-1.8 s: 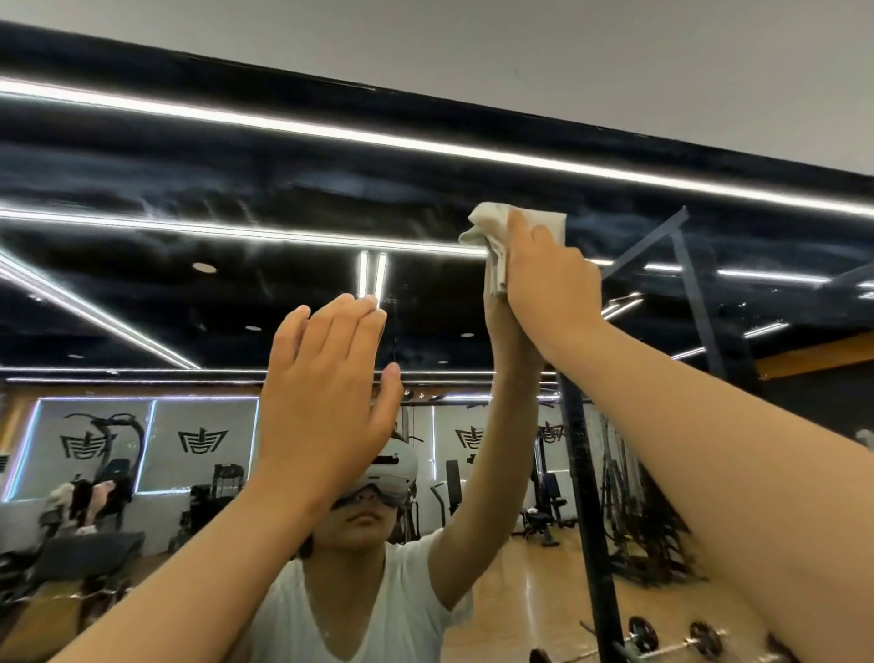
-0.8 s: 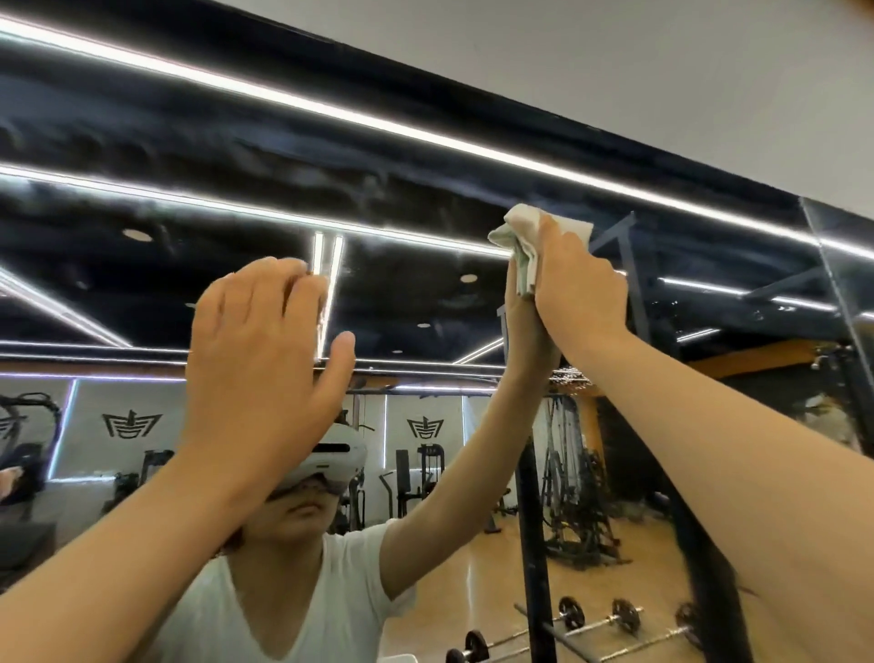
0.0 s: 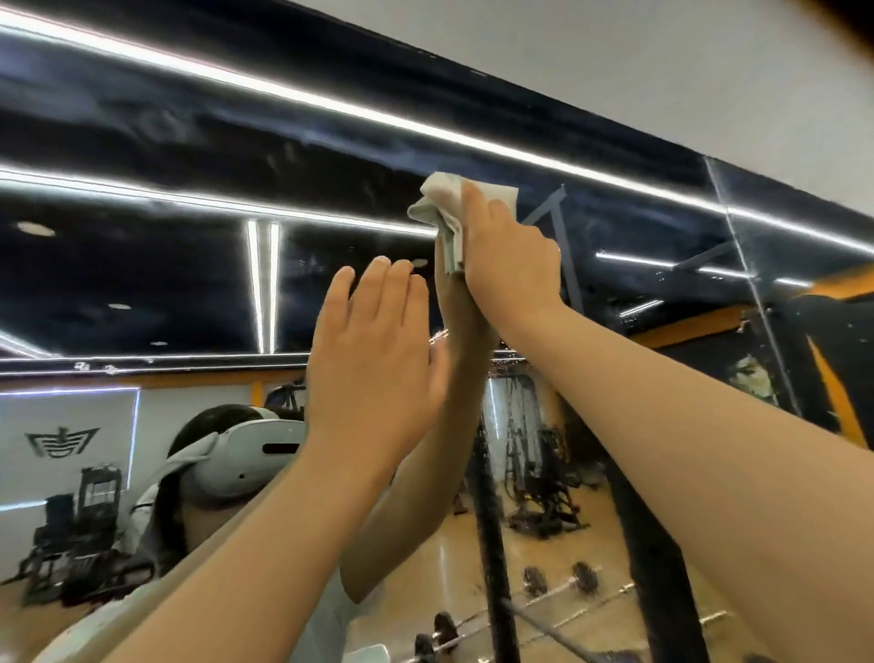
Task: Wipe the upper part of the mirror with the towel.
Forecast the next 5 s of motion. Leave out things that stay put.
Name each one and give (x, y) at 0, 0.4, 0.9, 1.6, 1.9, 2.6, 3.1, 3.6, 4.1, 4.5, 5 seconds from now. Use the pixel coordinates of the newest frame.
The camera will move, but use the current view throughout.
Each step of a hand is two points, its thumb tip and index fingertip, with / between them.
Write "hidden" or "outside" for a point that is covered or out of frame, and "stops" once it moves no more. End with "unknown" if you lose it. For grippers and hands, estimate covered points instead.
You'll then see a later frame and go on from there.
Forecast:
folded white towel: (464, 217) (489, 225) (534, 241) (593, 252) (598, 251) (618, 255) (676, 265) (688, 264) (722, 267) (728, 270) (755, 316)
left hand: (433, 337)/(400, 278) (436, 333)/(403, 277) (438, 337)/(404, 281) (426, 330)/(400, 281) (430, 326)/(400, 280) (555, 345)/(530, 302) (566, 339)/(530, 298) (564, 339)/(531, 295) (555, 344)/(527, 299) (559, 347)/(523, 299) (563, 344)/(528, 298)
right hand: (468, 224)/(471, 176) (494, 233)/(496, 188) (538, 248)/(542, 211) (599, 257)/(594, 214) (600, 257)/(599, 213) (623, 262)/(623, 221) (681, 272)/(680, 235) (687, 271)/(690, 235) (731, 262)/(727, 238) (738, 265)/(736, 253) (759, 318)/(759, 308)

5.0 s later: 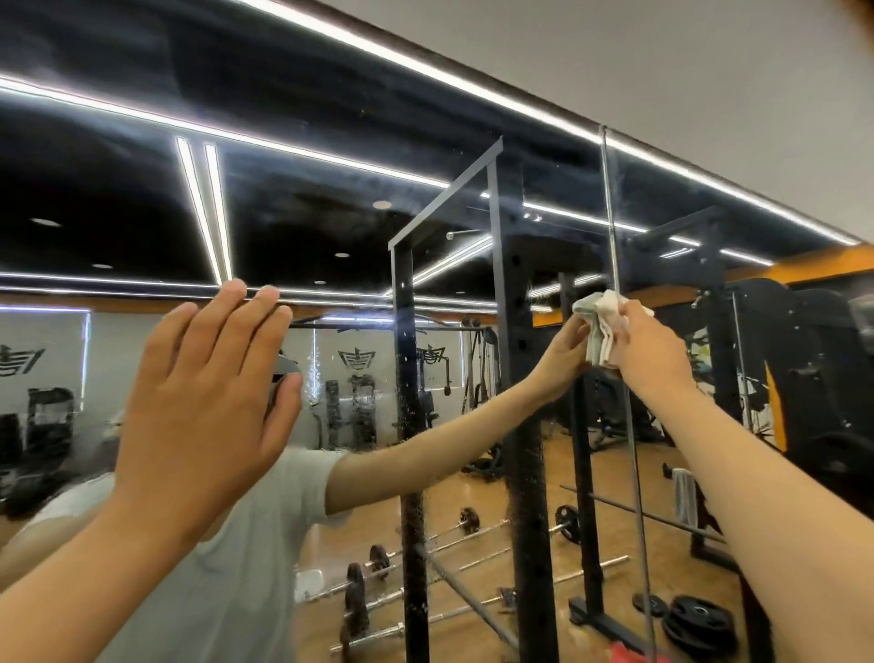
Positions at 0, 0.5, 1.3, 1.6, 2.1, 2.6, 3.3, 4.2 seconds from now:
folded white towel: (609, 325) (573, 328) (405, 309) (379, 317) (275, 303) (153, 303) (173, 306) (121, 296)
left hand: (291, 369)/(265, 303) (291, 367)/(265, 304) (288, 364)/(273, 302) (167, 384)/(125, 303) (80, 409)/(16, 319) (40, 415)/(30, 344) (185, 311)/(137, 292) (111, 299)/(106, 284)
right hand: (611, 329)/(617, 316) (578, 317)/(583, 306) (387, 302)/(399, 275) (358, 311)/(373, 282) (247, 298)/(267, 279) (108, 315)/(142, 285) (175, 350)/(190, 310) (221, 376)/(218, 334)

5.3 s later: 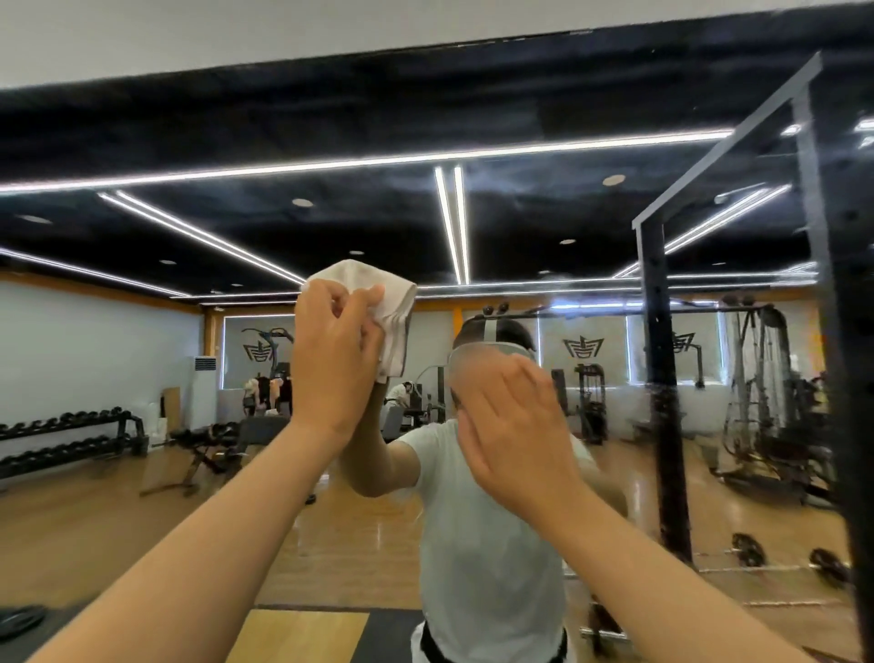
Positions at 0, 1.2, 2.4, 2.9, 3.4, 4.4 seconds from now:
folded white towel: (363, 314) (194, 340) (224, 333) (227, 330) (145, 317) outside
left hand: (373, 318)/(366, 292) (200, 341)/(195, 317) (233, 343)/(234, 295) (229, 339)/(235, 298) (137, 331)/(147, 288) outside
right hand: (464, 408)/(456, 372) (370, 390)/(369, 351) (364, 391)/(368, 352) (369, 389)/(370, 358) (153, 374)/(173, 329) (145, 381)/(160, 339)

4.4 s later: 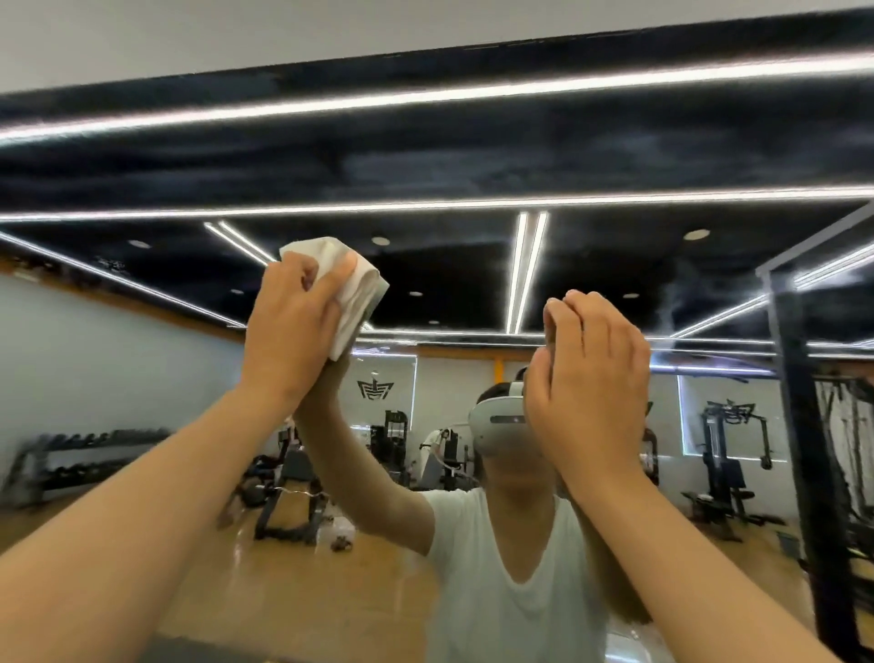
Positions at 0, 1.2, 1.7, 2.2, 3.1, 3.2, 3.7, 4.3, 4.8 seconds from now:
folded white towel: (335, 291) (242, 280) (161, 287) (131, 287) (87, 276) (89, 278) (77, 284) (38, 281) outside
left hand: (337, 294)/(339, 254) (237, 283)/(255, 252) (150, 287)/(171, 256) (115, 286)/(137, 252) (79, 282)/(98, 251) (91, 288)/(92, 253) (88, 312)/(62, 254) (36, 294)/(35, 252) outside
right hand: (550, 347)/(558, 302) (306, 346)/(325, 302) (196, 344)/(228, 297) (186, 345)/(217, 298) (67, 323)/(100, 284) (44, 319)/(80, 278) (61, 329)/(93, 292) stops

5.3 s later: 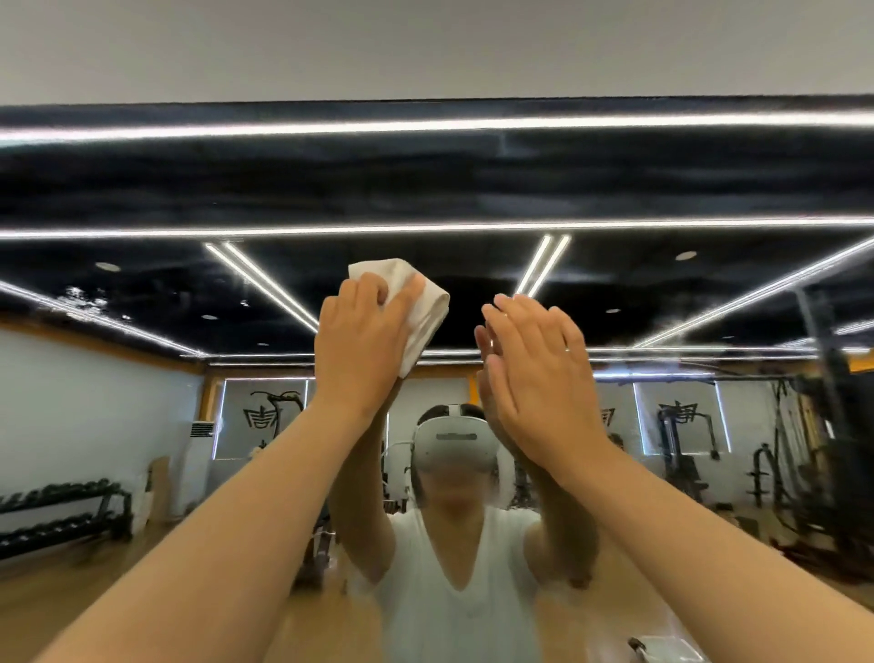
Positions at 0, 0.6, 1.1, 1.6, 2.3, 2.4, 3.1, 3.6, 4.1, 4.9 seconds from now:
folded white towel: (399, 310) (280, 312) (154, 315) (136, 316) (137, 318) (133, 318) (24, 311) outside outside (143, 336)
left hand: (395, 329)/(400, 278) (278, 325)/(279, 277) (152, 324)/(154, 281) (128, 319)/(136, 279) (125, 319)/(133, 279) (125, 318)/(135, 279) (9, 308)/(35, 277) outside outside (142, 345)/(158, 310)
right hand: (494, 350)/(492, 307) (342, 350)/(355, 306) (236, 342)/(257, 297) (211, 348)/(238, 306) (191, 374)/(198, 354) (190, 373)/(200, 358) (197, 372)/(204, 352) (202, 373)/(205, 351) (200, 374)/(206, 350) (207, 376)/(206, 350)

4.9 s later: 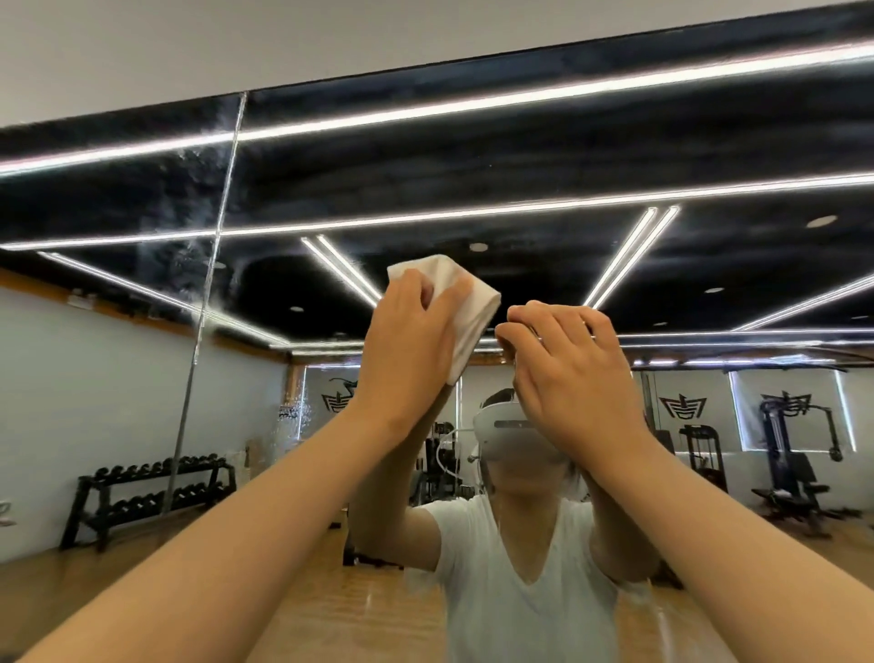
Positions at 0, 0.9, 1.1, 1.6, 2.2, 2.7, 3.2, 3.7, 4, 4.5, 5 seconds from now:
folded white towel: (445, 310) (400, 381) (399, 380) (426, 382) (352, 414) (243, 392) (232, 396) (225, 395) (235, 374) (238, 372) (246, 372)
left hand: (453, 319)/(451, 283) (398, 401)/(407, 355) (379, 396)/(383, 359) (387, 328)/(377, 336) (321, 379)/(317, 372) (199, 361)/(206, 354) (149, 384)/(180, 348) (166, 386)/(172, 343) stops
right hand: (519, 353)/(508, 324) (408, 406)/(412, 359) (393, 405)/(413, 358) (421, 412)/(433, 370) (364, 420)/(373, 371) (190, 407)/(224, 354) (187, 405)/(211, 346) (174, 372)/(217, 317) (181, 352)/(220, 299) (187, 372)/(226, 312) (190, 347)/(224, 296)

